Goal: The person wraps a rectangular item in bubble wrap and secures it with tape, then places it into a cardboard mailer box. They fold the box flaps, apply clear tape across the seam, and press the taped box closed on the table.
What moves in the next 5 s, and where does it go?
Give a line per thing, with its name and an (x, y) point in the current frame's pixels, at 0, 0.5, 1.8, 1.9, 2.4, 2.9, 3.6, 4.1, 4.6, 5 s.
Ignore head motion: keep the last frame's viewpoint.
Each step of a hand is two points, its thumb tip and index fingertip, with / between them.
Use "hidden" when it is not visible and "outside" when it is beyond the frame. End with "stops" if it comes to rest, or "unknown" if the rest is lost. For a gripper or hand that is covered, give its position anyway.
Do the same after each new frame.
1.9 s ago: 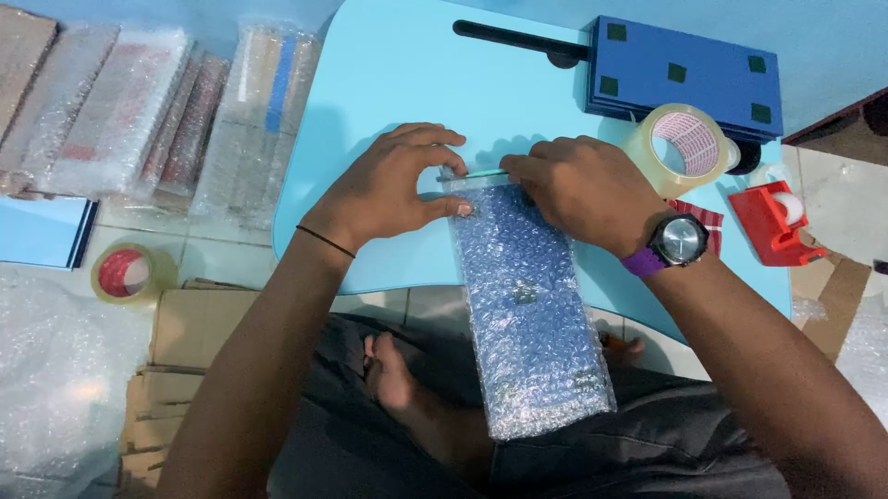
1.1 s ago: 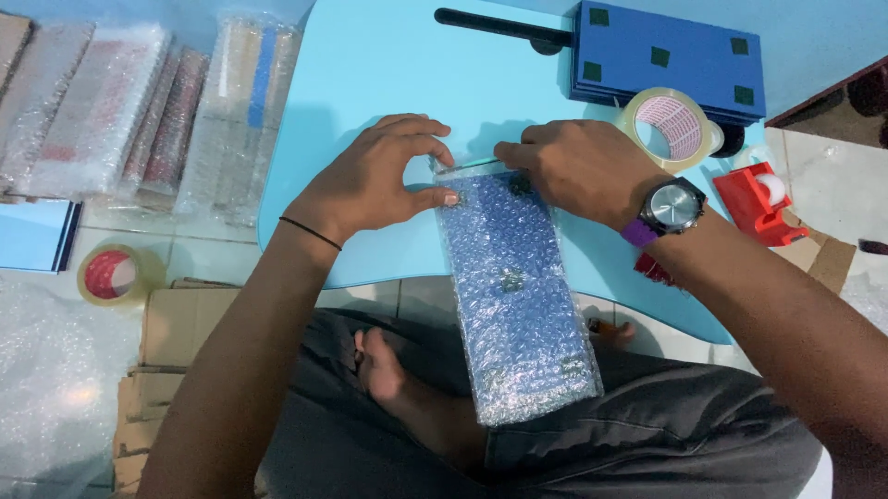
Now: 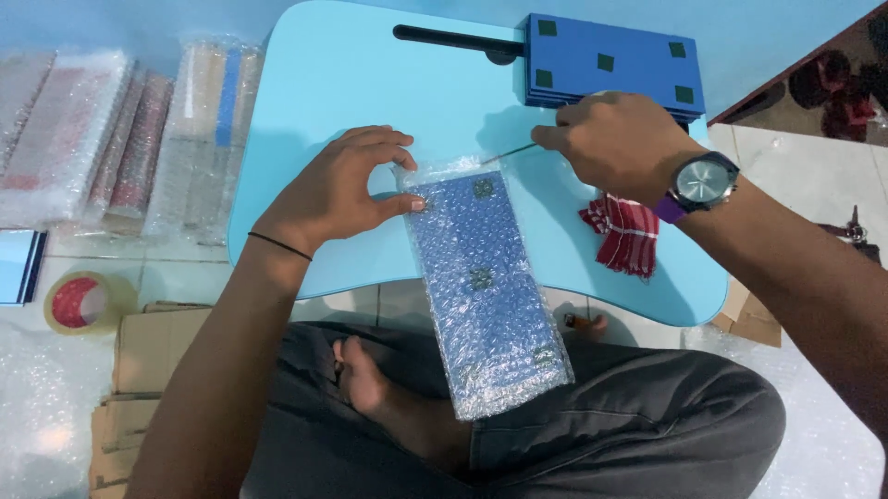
bubble-wrapped blue panel: (484, 287) (485, 288) (484, 290) (484, 290) (472, 282) (473, 295) (409, 204) (426, 201) stops
green utility knife: (513, 151) (536, 148) (526, 169) (523, 182) stops
trimmed bubble wrap strip: hidden (447, 162) (423, 139) (424, 144) (435, 151) (369, 121) (289, 105) (511, 413) (495, 345) (492, 330)
left hand: (418, 210)/(409, 175) (416, 211)/(406, 176) (389, 171)/(387, 160) (388, 171)/(387, 153) (393, 164)/(406, 163) (336, 135)/(349, 137) (236, 98)/(207, 93) (512, 427)/(526, 427) (480, 323)/(494, 313) (480, 318)/(495, 309)
right hand: (569, 137)/(537, 124) (600, 127)/(570, 118) (543, 203)/(552, 176) (531, 201)/(561, 167) (439, 286)/(457, 232) (436, 288)/(451, 236) (415, 241)/(390, 186) (534, 378)/(474, 356) (499, 369)/(480, 345) (500, 364)/(492, 339)

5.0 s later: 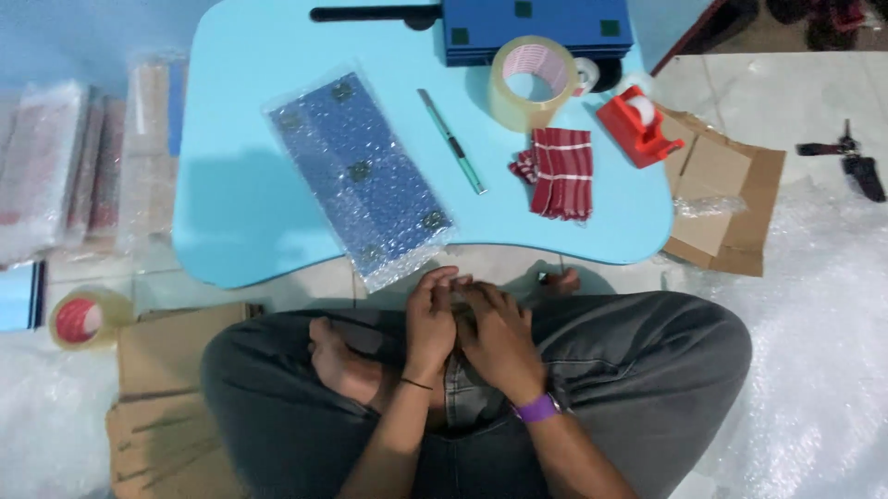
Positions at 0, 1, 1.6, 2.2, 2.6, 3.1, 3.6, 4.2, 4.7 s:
left hand: (443, 278)/(459, 269) (462, 243)/(464, 248) (452, 233)/(460, 231) (444, 248)/(452, 236) (437, 237)/(446, 219) (459, 246)/(466, 231) (436, 246)/(442, 235) (438, 247)/(445, 239) (433, 248)/(441, 242)
right hand: (461, 318)/(455, 297) (717, 163)/(719, 176) (478, 281)/(487, 285) (462, 243)/(465, 243) (469, 240)/(469, 239) (460, 236)/(460, 241) (426, 267)/(429, 250) (451, 243)/(437, 266) (432, 251)/(437, 261)

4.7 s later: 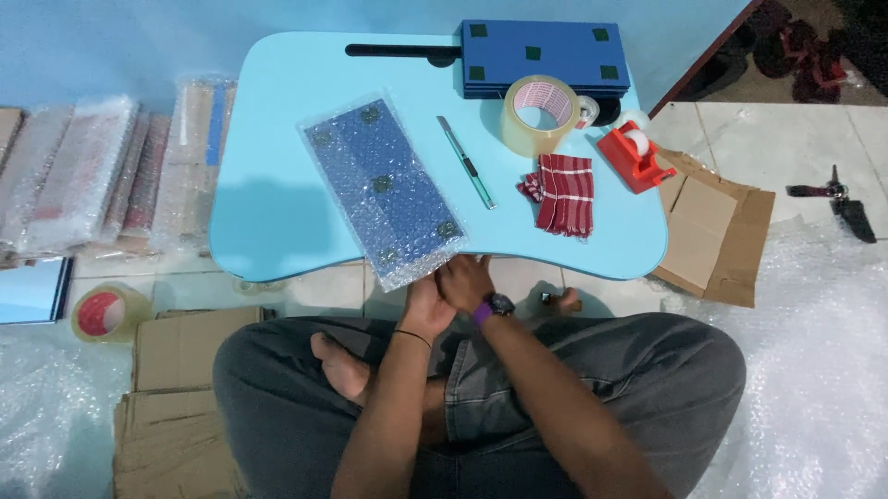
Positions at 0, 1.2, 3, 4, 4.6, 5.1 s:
bubble-wrapped blue panel: (383, 189) (383, 189) (383, 189) (368, 201) (324, 191) (308, 193)
left hand: (440, 264)/(447, 259) (440, 264)/(450, 274) (479, 290)/(478, 281) (360, 164)/(398, 128) (295, 148)/(310, 125) (312, 201)/(270, 155)
right hand: (440, 263)/(444, 274) (450, 281)/(447, 257) unknown

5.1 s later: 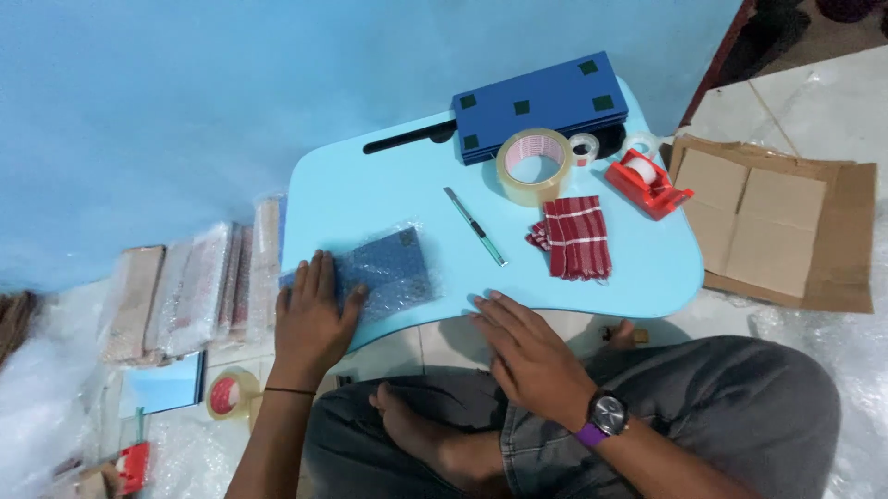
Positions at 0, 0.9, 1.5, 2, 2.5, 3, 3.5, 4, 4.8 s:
bubble-wrapped blue panel: (361, 281) hidden hidden (383, 253) stops
cardboard mailer box with blue print: (842, 236) (842, 236) (842, 236) (842, 236) (842, 236) (842, 236) (807, 204) (833, 199) outside
plain pale cardboard sheet: (753, 222) (753, 222) (753, 222) (753, 222) (753, 222) (753, 222) (765, 198) (712, 190) (698, 175)
left hand: (362, 291)/(325, 258) outside (868, 429)/outside (865, 442)/(875, 382) outside outside/(887, 255) (842, 266)/(827, 190) (689, 233)/(659, 190) (686, 247)/(697, 211)
right hand: (496, 356)/(474, 318) outside outside outside outside outside (824, 221)/(826, 222) (883, 196)/(860, 195) outside

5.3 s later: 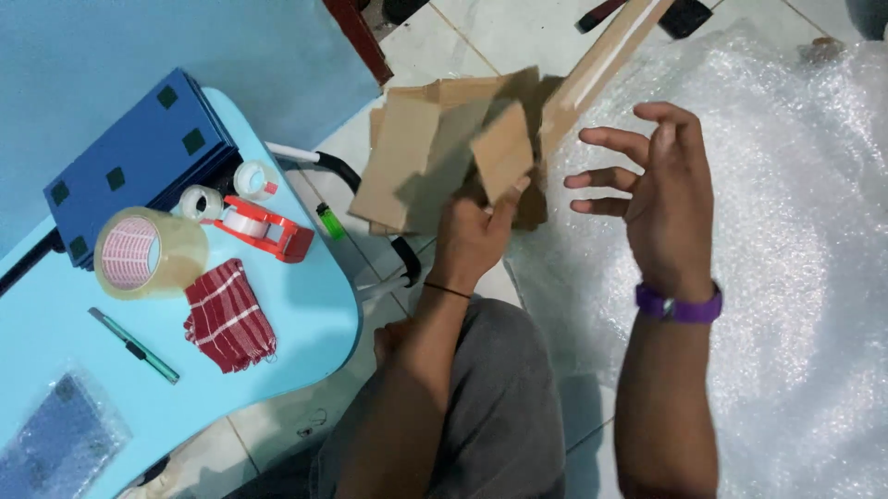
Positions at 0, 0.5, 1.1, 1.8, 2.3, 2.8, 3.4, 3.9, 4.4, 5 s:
bubble-wrapped blue panel: (55, 441) (55, 441) (55, 441) (55, 441) (55, 441) (55, 441) (55, 441) (55, 441) (87, 478) outside
cardboard mailer box with blue print: (562, 104) (444, 91) (477, 54) (410, 36) (363, 28) (140, 122) (389, 461) outside outside outside
cardboard piece with red and black print: hidden hidden hidden (464, 258) (467, 278) (487, 233) stops
left hand: (512, 197)/(515, 179) (444, 182)/(431, 172) (434, 107)/(434, 121) (315, 120)/(333, 98) (275, 164)/(284, 130) (300, 284)/(292, 285) outside (162, 481)/(48, 497) outside outside
right hand: (669, 131)/(646, 116) (529, 233)/(579, 185) (466, 229)/(526, 159) (488, 277)/(501, 186) (465, 254)/(464, 216) (579, 243)/(581, 212) (704, 353)/(646, 336) (456, 428)/(438, 322) outside/(289, 387) (206, 424)/(193, 368)

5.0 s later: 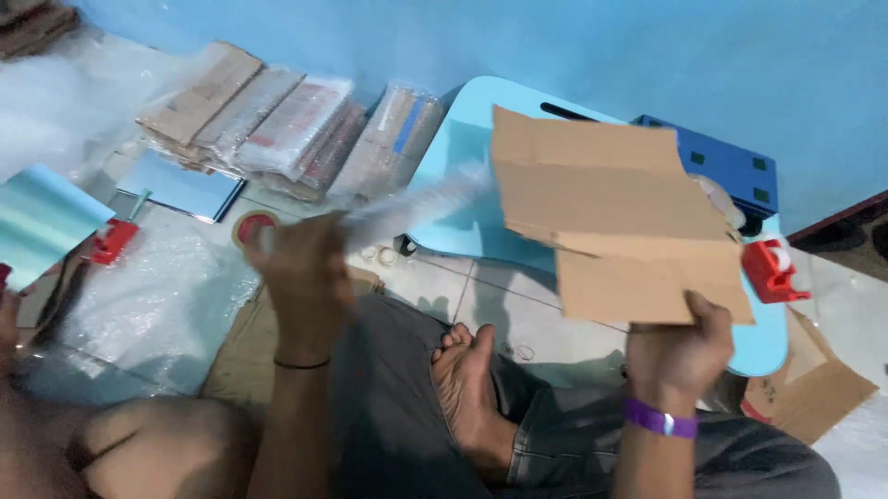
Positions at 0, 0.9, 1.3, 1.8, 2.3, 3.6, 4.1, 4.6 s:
bubble-wrapped blue panel: (395, 211) (435, 127) (543, 162) (546, 229) (546, 226) (494, 213) (494, 238) (521, 298)
cardboard mailer box with blue print: (610, 215) (533, 236) (521, 251) (536, 231) (543, 229) (506, 231) (503, 230) (512, 233)
left hand: (329, 246)/(346, 219) (375, 143)/(384, 150) (482, 189)/(476, 176) (522, 280)/(526, 263) (525, 274)/(519, 253) (439, 203)/(422, 164) (462, 257)/(471, 224) (491, 307)/(505, 268)
right hand: (701, 302)/(698, 262) (597, 295)/(591, 280) (586, 292)/(578, 276) (593, 289)/(584, 270) (604, 289)/(597, 271) (528, 250)/(556, 230) (540, 232)/(545, 209) (548, 223)/(536, 195)

